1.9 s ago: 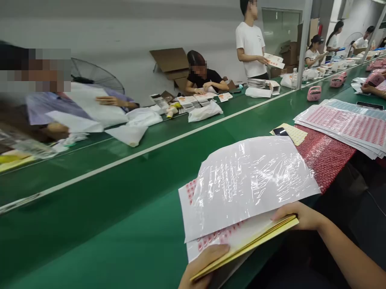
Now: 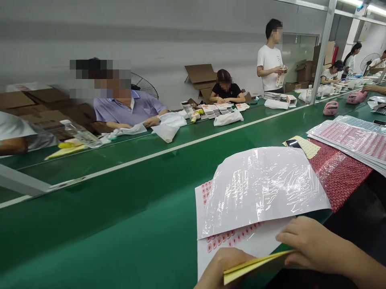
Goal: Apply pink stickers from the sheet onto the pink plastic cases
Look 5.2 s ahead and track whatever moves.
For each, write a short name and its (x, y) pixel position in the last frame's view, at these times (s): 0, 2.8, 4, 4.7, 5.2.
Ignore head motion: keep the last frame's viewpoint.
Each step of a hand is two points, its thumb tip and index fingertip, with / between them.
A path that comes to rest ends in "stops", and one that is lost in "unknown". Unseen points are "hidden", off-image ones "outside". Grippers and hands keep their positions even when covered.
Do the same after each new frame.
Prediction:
stack of yellow sheets: (258, 263) hidden (286, 171) stops
glossy white backing sheets: (265, 186) (268, 202) (263, 227) (267, 229) (265, 226)
single yellow sheet: hidden (206, 209) (229, 209) hidden hidden
left hand: (254, 267)/(261, 278) (197, 222)/(199, 209) (215, 211)/(209, 207) (238, 239)/(248, 214) (238, 216)/(228, 200)
right hand: (287, 266)/(281, 247) (310, 183)/(305, 180) (310, 243)/(297, 230) (297, 265)/(285, 254) (290, 240)/(281, 236)

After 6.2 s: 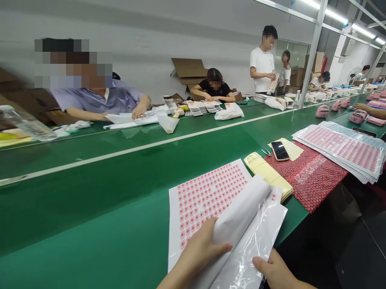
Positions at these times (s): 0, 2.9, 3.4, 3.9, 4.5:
glossy white backing sheets: (244, 233) hidden hidden (366, 241) outside
translucent plastic bag of paper: (342, 206) (342, 206) (338, 189) stops

